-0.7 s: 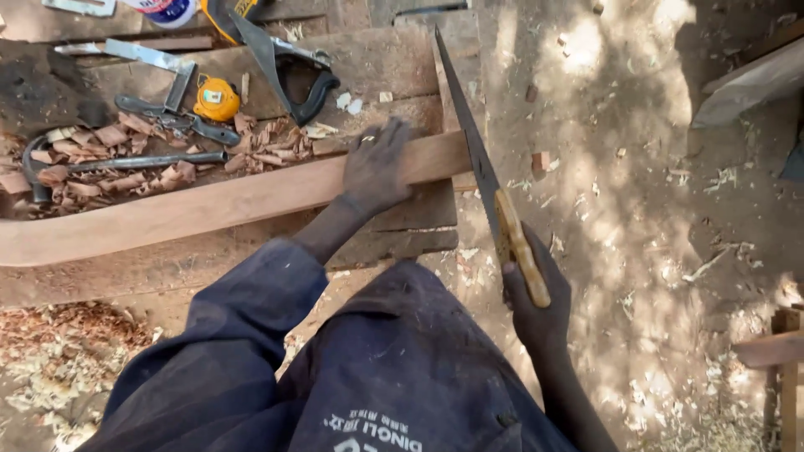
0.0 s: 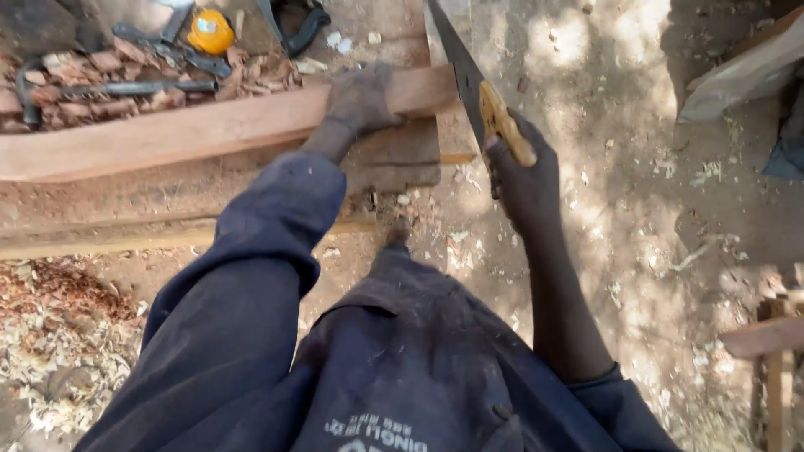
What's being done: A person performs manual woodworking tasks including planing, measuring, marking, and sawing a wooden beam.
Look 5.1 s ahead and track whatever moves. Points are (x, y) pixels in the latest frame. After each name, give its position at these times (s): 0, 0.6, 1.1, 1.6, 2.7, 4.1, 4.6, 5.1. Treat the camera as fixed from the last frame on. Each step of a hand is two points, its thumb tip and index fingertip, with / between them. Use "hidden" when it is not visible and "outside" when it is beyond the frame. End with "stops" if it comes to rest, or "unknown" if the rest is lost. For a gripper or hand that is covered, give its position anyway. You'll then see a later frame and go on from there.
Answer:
hand saw with wooden handle: (476, 90) (461, 84) (472, 105) (500, 227) (496, 228) (473, 141) (504, 239) (491, 229)
left hand: (406, 119)/(392, 77) (406, 114)/(388, 74) (402, 114)/(388, 69) (401, 116)/(383, 71) (402, 110)/(386, 65) (403, 94)/(386, 46) (402, 105)/(384, 62) (398, 114)/(377, 71)
right hand: (494, 147)/(495, 121) (481, 142)/(475, 118) (487, 181)/(493, 155) (515, 287)/(525, 252) (512, 312)/(530, 273) (488, 213)/(503, 184) (513, 314)/(532, 277) (503, 308)/(517, 274)

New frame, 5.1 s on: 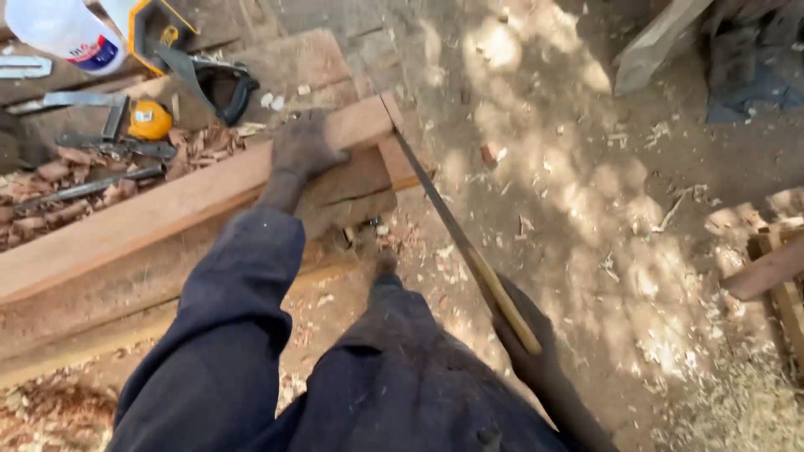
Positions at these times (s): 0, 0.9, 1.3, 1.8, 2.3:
hand saw with wooden handle: (457, 236) (406, 142) (458, 257) (421, 180) (397, 141)
right hand: (489, 309)/(493, 273) (440, 222)/(443, 195) (493, 338)/(497, 300) (449, 254)/(451, 221) (421, 206)/(420, 178)

